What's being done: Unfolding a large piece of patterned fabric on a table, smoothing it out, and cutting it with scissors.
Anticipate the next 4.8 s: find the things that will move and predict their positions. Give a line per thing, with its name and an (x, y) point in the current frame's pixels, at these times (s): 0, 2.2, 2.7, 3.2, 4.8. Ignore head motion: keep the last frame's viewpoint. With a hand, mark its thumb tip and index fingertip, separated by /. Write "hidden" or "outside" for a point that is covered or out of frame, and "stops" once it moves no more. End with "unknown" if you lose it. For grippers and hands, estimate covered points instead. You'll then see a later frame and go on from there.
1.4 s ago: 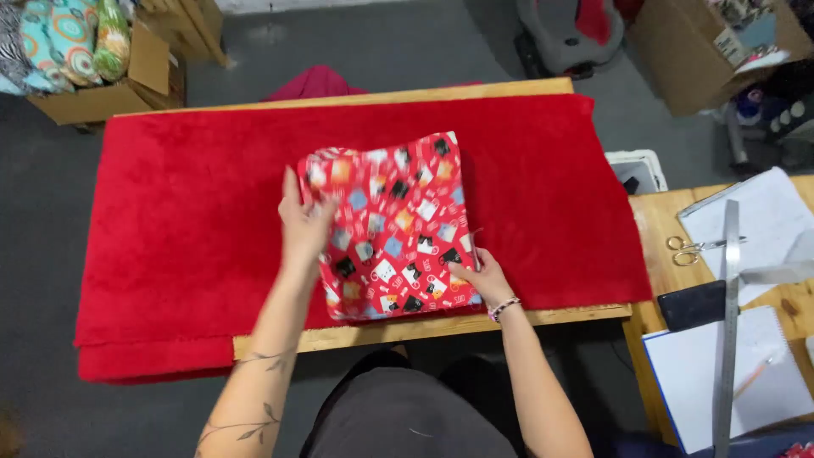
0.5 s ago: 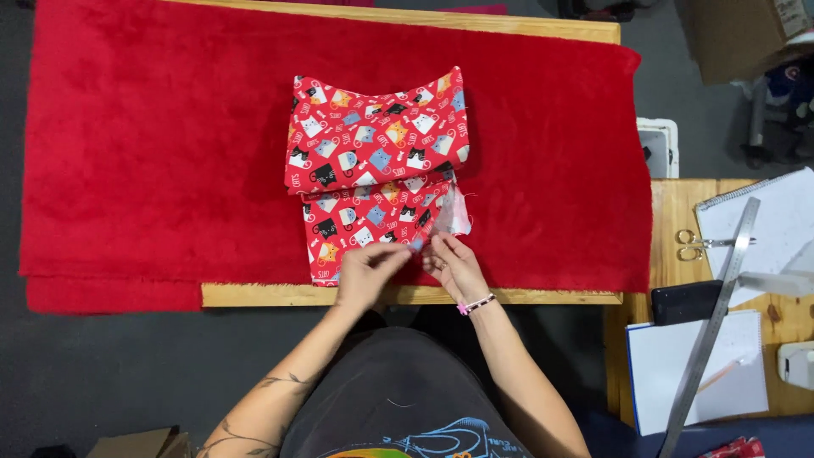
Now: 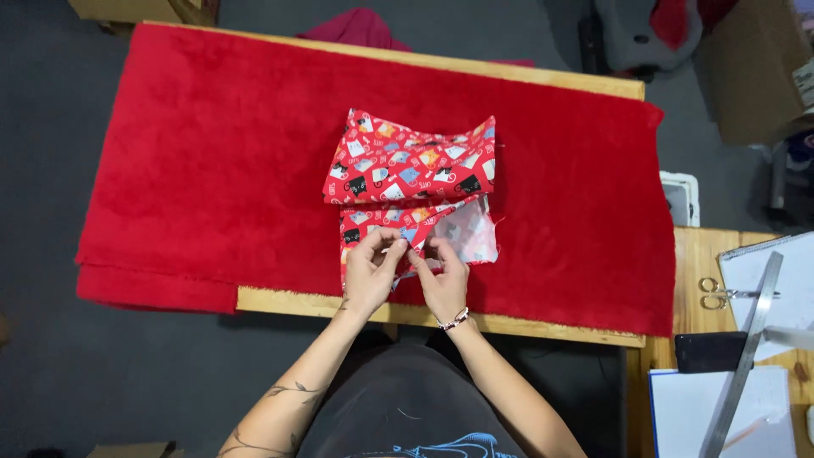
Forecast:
red cat-print fabric: (412, 191) (201, 138) (416, 39) (402, 164) (420, 177)
right hand: (409, 252)/(419, 244) (468, 211)/(474, 191) outside (696, 317)/(699, 312) (691, 308)/(718, 309)

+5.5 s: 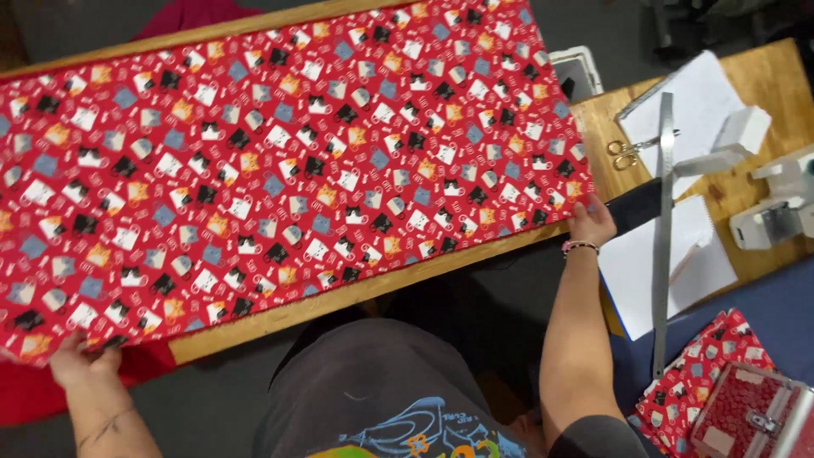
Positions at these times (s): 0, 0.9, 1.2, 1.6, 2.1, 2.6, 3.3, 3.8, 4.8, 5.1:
red cat-print fabric: (280, 176) (268, 169) (274, 170) (321, 179) (264, 162) (195, 189) (142, 215) (133, 219) (250, 194) (250, 194)
left hand: (74, 326)/(78, 326) (129, 310)/(107, 332) (136, 305)/(115, 327) (73, 336)/(74, 335) (0, 361)/outside outside outside outside (165, 341)/(169, 336) (300, 295)/(298, 289)
right hand: (577, 200)/(589, 193) (546, 194)/(558, 183) (543, 197)/(555, 189) (498, 205)/(515, 193) (283, 179)/(278, 178) outside outside outside (291, 267)/(282, 265) (444, 285)/(437, 279)

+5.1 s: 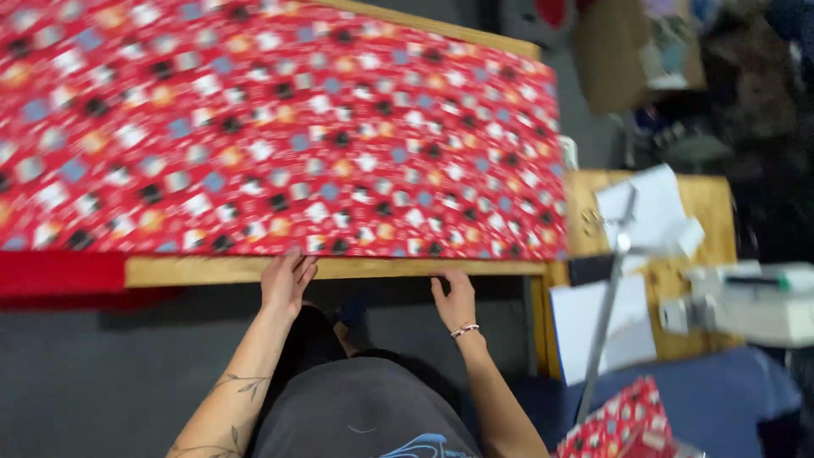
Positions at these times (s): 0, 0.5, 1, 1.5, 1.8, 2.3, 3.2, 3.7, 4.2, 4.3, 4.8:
red cat-print fabric: (273, 140) (314, 144) (297, 140) (289, 128) (316, 146) (313, 142) (291, 140) (342, 150) stops
left hand: (297, 249)/(292, 245) (390, 244)/(378, 248) (339, 255)/(337, 256) (300, 223)/(293, 228) (319, 229)/(306, 237) (343, 249)/(339, 253) (335, 256)/(335, 260) (355, 262)/(353, 264) (337, 260)/(339, 262) (328, 256)/(332, 257) (325, 252)/(323, 260)
right hand: (434, 280)/(429, 272) (428, 269)/(416, 269) (504, 238)/(503, 245) (553, 194)/(569, 211) (580, 208)/(591, 213) (547, 237)/(562, 237) (547, 231)/(558, 236) (568, 250)/(579, 249) (572, 247)/(582, 253) (568, 251)/(572, 248) (562, 228)/(567, 234)

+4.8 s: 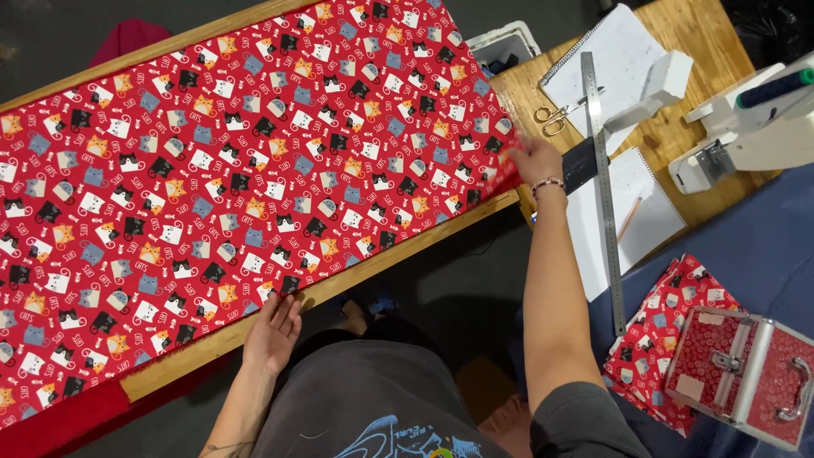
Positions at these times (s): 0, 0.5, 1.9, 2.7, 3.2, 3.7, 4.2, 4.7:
left hand: (276, 294)/(282, 301) (277, 289)/(275, 299) (278, 304)/(295, 306) (229, 342)/(157, 377) (237, 343)/(206, 348) (207, 361)/(193, 362) (227, 351)/(191, 360) (228, 353)/(189, 362)
right hand: (504, 151)/(516, 152) (516, 160)/(529, 153) (502, 176)/(523, 156) (420, 246)/(463, 219) (436, 229)/(463, 213) (428, 231)/(458, 209) (434, 230)/(468, 213) (435, 234)/(462, 229)

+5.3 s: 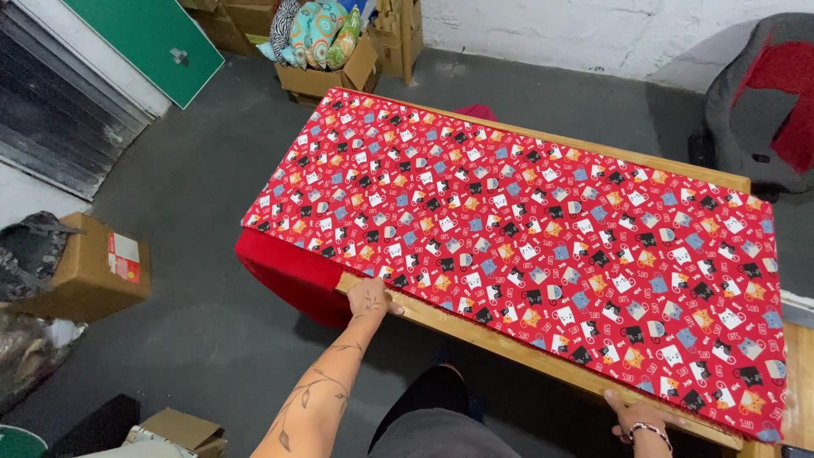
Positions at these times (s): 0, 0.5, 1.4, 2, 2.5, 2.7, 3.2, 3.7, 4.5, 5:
red cat-print fabric: (509, 242) (509, 242) (509, 242) (509, 242) (509, 242) (509, 242) (556, 216) (639, 212) (630, 194) (601, 204)
left hand: (404, 312)/(381, 298) (404, 311)/(380, 297) (405, 312)/(380, 294) (402, 309)/(370, 277) (413, 337)/(383, 300) (430, 367)/(417, 352) (561, 349)/(563, 338) (699, 327)/(712, 306) (697, 294)/(699, 259) (731, 273)/(726, 238)
right hand: (606, 390)/(648, 411) (605, 390)/(652, 412) (606, 389)/(635, 408) (604, 384)/(680, 412) (626, 408)/(677, 414) (676, 412)/(674, 411) (768, 402)/(782, 393) (782, 376)/outside (773, 247)/(774, 256) (775, 201)/(775, 205)

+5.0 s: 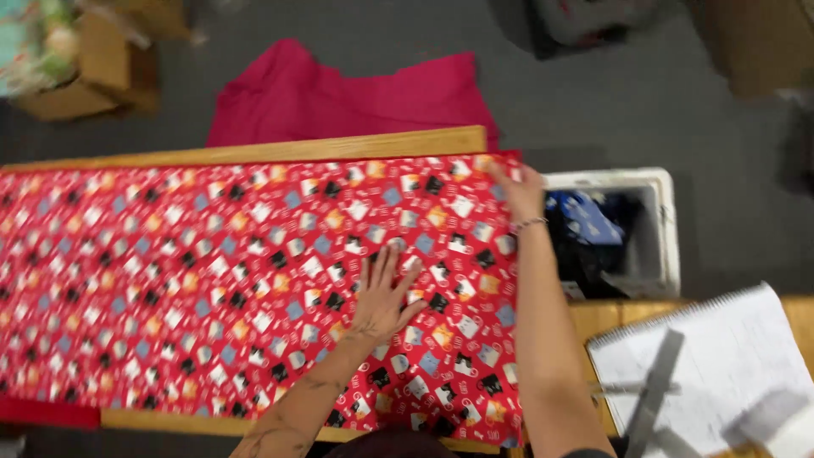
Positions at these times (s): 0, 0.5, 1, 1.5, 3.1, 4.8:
red cat-print fabric: (248, 293) (227, 302) (212, 268) (162, 257) (69, 283) (189, 282)
left hand: (428, 302)/(420, 257) (335, 325)/(319, 289) (130, 346)/(111, 330) outside outside unknown
right hand: (487, 166)/(494, 165) (532, 176)/(537, 175) (283, 262)/(285, 254) (189, 314)/(201, 305) (282, 370)/(308, 371) (474, 412)/(503, 437)

